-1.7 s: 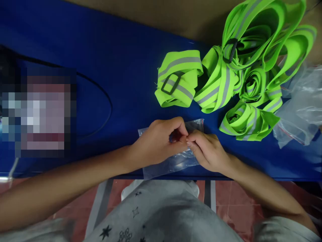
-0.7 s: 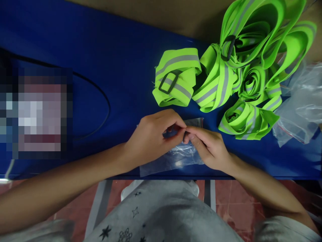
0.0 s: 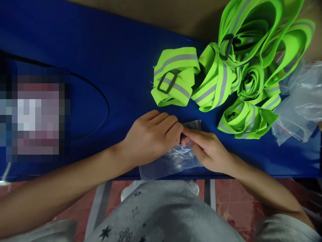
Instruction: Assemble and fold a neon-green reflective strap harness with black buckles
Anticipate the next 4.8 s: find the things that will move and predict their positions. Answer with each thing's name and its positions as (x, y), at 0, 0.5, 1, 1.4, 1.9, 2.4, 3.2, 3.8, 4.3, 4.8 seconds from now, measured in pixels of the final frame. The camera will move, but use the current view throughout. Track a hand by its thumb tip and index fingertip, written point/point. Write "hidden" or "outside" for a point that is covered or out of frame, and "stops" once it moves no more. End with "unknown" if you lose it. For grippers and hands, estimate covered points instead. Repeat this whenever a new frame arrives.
clear plastic zip bag: (170, 153) (168, 152) (257, 121) (321, 99) stops
neon-green reflective harness with black buckles: (174, 77) (174, 77) (174, 77) (181, 81) (167, 101) (184, 124) (167, 152) (171, 155) (176, 157) (177, 146)
left hand: (178, 132)/(175, 134) (173, 115)/(176, 114) (178, 112)/(183, 85) (181, 107)/(191, 52) (161, 66)/(180, 82) (191, 125)/(194, 94) (196, 136)/(188, 117) (186, 95)/(188, 105) (184, 191)/(210, 80) (191, 111)/(182, 76)
right hand: (188, 141)/(174, 136) (182, 172)/(172, 156) unknown

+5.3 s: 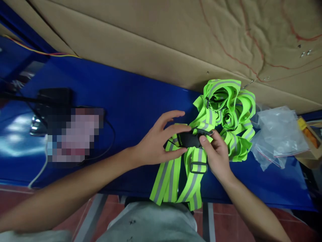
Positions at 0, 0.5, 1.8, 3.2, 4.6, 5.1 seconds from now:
neon-green reflective harness with black buckles: (181, 165) (179, 165) (174, 170) (173, 170) hidden hidden
left hand: (185, 151)/(190, 129) (182, 149)/(185, 138) (184, 147)/(184, 138) (180, 141)/(189, 133) unknown
right hand: (200, 136)/(201, 137) (194, 145)/(201, 129) (187, 150)/(188, 132) (190, 145)/(187, 132) unknown

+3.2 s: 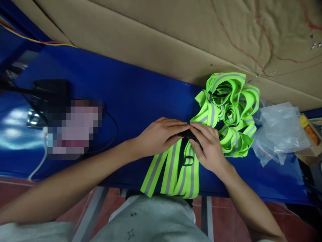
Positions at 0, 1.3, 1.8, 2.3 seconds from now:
neon-green reflective harness with black buckles: (174, 165) hidden hidden (201, 163)

